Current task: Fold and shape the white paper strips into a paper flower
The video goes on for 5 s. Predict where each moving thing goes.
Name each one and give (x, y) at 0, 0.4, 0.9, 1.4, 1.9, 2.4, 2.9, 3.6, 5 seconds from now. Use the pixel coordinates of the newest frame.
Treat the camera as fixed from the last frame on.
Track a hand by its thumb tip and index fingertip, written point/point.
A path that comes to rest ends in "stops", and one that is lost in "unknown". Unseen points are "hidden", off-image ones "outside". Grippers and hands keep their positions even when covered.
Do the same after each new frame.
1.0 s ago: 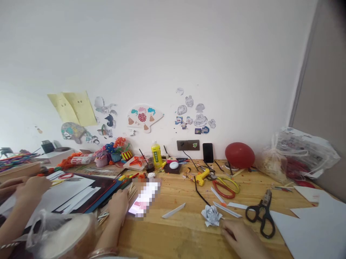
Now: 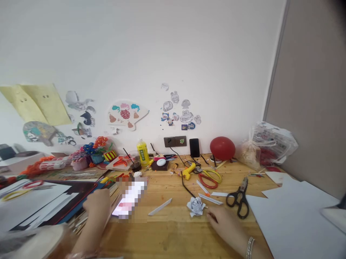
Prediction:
white paper flower: (196, 206) (196, 206) (196, 206) (189, 192) (188, 191) (187, 190) (185, 192) (201, 205) (200, 206)
long wooden stick: hidden (175, 170) (229, 190) (246, 200) (228, 208) (231, 208) (231, 212) (224, 211) (226, 207)
left hand: (104, 196)/(105, 198) (162, 180)/(169, 177) (203, 220)/(197, 190) (185, 188)/(195, 192) (185, 191)/(193, 190) (184, 190)/(191, 186) (185, 195)/(186, 184) (201, 207)/(208, 197) (200, 212)/(199, 196)
right hand: (210, 213)/(210, 221) (205, 207)/(201, 198) (231, 184)/(225, 190) (249, 179)/(243, 193) (214, 203)/(208, 203) (215, 204)/(207, 199) (217, 206)/(208, 198) (208, 208)/(206, 193) (218, 203)/(209, 196)

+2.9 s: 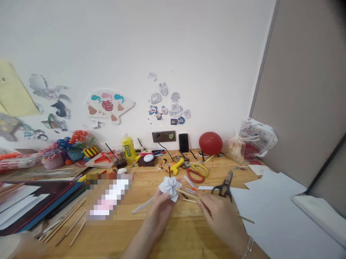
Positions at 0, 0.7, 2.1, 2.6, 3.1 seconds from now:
white paper flower: (170, 188) (186, 201) (185, 202) (179, 218) (178, 219)
long wooden stick: (215, 206) (208, 205) (211, 201) (216, 199) (219, 200)
left hand: (169, 192)/(171, 180) (185, 203)/(193, 192) (185, 208)/(184, 192) (178, 222)/(183, 203) (179, 220)/(184, 203)
right hand: (202, 201)/(193, 193) (192, 203)/(192, 188) (203, 198)/(194, 192) (203, 202)/(198, 205) (205, 207)/(198, 209)

